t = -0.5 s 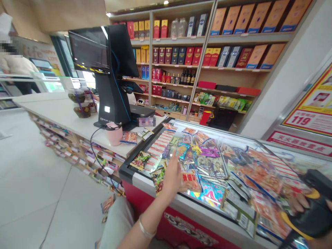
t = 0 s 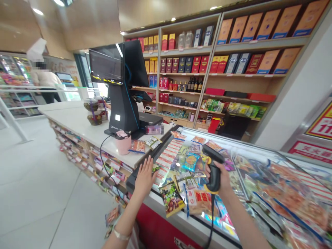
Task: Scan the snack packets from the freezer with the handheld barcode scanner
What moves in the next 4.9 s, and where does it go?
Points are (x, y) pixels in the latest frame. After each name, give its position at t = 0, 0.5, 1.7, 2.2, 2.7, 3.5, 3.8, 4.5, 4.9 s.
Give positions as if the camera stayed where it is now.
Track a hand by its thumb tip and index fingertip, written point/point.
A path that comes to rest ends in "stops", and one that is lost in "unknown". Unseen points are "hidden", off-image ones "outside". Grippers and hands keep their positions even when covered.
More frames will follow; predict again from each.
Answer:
black and yellow barcode scanner: (214, 172) (201, 174) (204, 174) (205, 174) (259, 185) outside outside outside (231, 184)
green snack packet: (154, 169) (170, 159) (177, 146) (177, 146) (203, 160) (281, 215) (283, 216) (282, 222) (282, 222)
left hand: (157, 171)/(153, 159) (179, 156)/(176, 153) (175, 139)/(182, 140) (174, 140)/(180, 141) (200, 148)/(208, 151) (317, 237)/(302, 212) (312, 230)/(306, 214) (246, 202)/(247, 184) (189, 182)/(193, 172)
right hand: (213, 163)/(208, 164) (199, 163)/(197, 172) (203, 164)/(199, 167) (204, 164)/(200, 169) (264, 176)/(252, 173) outside outside outside (231, 174)/(225, 172)

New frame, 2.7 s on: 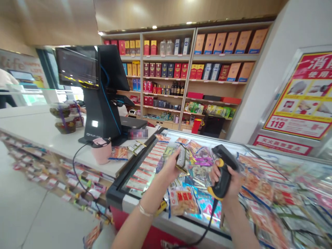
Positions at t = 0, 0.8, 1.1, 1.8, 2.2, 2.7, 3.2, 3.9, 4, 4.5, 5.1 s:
black and yellow barcode scanner: (224, 174) (303, 220) (298, 219) (292, 211) (205, 177) (192, 171) (191, 173) (189, 177) (189, 178) (189, 178) (211, 170)
green snack packet: (183, 159) (245, 197) (247, 197) (244, 203) stops
green snack packet: (169, 182) (169, 182) (169, 182) (169, 182) (167, 179) (166, 175) (163, 161) (160, 156) (160, 156) (162, 155) (166, 149)
left hand: (179, 148)/(186, 151) (265, 208)/(256, 191) (262, 203)/(259, 192) (218, 191)/(218, 175) (171, 182)/(174, 172) (176, 171)/(172, 158) (162, 153)/(158, 155) (159, 152)/(156, 149) (160, 152)/(157, 149) (160, 152)/(157, 150) (166, 146)/(162, 140)
right hand: (227, 167)/(219, 165) (312, 218)/(298, 211) (305, 214)/(294, 209) (298, 207)/(286, 201) (205, 168)/(201, 168) (189, 164)/(188, 166) unknown

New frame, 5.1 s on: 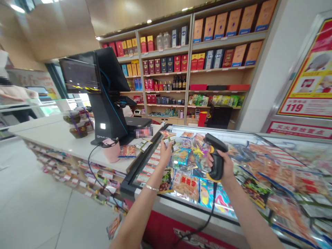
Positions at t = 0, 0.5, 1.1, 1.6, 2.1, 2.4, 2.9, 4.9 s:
black and yellow barcode scanner: (217, 160) (327, 196) (323, 210) (326, 207) (245, 160) (188, 152) (183, 157) (185, 163)
green snack packet: (171, 144) (242, 166) (255, 189) (251, 181) (239, 180) (231, 179) stops
left hand: (171, 141)/(167, 135) (243, 163)/(232, 147) (252, 179)/(253, 175) (249, 176)/(249, 171) (181, 131)/(184, 126) (161, 148)/(160, 141) (170, 165)/(170, 169) unknown
right hand: (218, 151)/(211, 152) outside/(318, 186) outside/(320, 203) outside/(320, 198) (249, 152)/(240, 151) (188, 145)/(185, 147) (183, 150)/(182, 153) (180, 153)/(178, 157)

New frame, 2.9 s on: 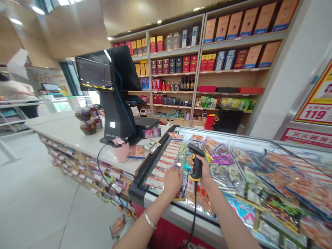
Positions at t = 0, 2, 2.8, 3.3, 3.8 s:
black and yellow barcode scanner: (197, 163) (199, 170) (220, 164) outside outside
green snack packet: (179, 190) hidden hidden (294, 176) (286, 201)
right hand: (196, 156)/(194, 159) (194, 158)/(191, 162) (219, 153)/(213, 156) outside outside

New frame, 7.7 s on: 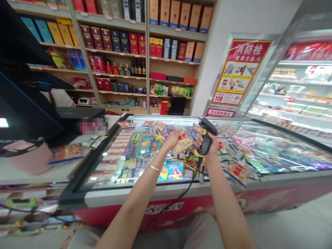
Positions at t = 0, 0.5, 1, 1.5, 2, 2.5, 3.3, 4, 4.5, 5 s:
black and yellow barcode scanner: (206, 140) (220, 154) (223, 153) (183, 132) (138, 146) (140, 146) (138, 149) stops
orange snack packet with red label: (182, 142) (196, 148) (195, 148) (195, 150) stops
green snack packet: (94, 141) (94, 141) (94, 141) (94, 141) (97, 139) (94, 141) (117, 132) (117, 132) (116, 137) (119, 137)
left hand: (179, 129)/(181, 137) (198, 152)/(196, 143) (197, 148)/(193, 139) (128, 119)/(126, 111) (100, 139)/(94, 134) (94, 145)/(86, 140) (118, 138)/(114, 132) (117, 138)/(112, 130) (118, 140)/(114, 133) (115, 137)/(116, 136)
right hand: (208, 135)/(204, 135) (223, 149)/(219, 151) (225, 148)/(221, 147) (186, 127)/(181, 126) (138, 138)/(136, 141) (139, 139)/(138, 143) (136, 141)/(135, 147) stops

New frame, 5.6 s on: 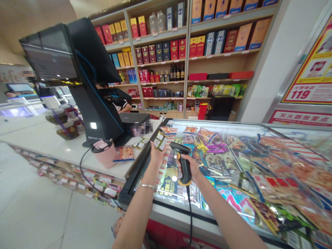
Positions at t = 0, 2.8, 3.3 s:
green snack packet: (159, 140) (271, 176) (268, 176)
left hand: (151, 141)/(158, 139) (293, 184)/(278, 164) (279, 178)/(275, 169)

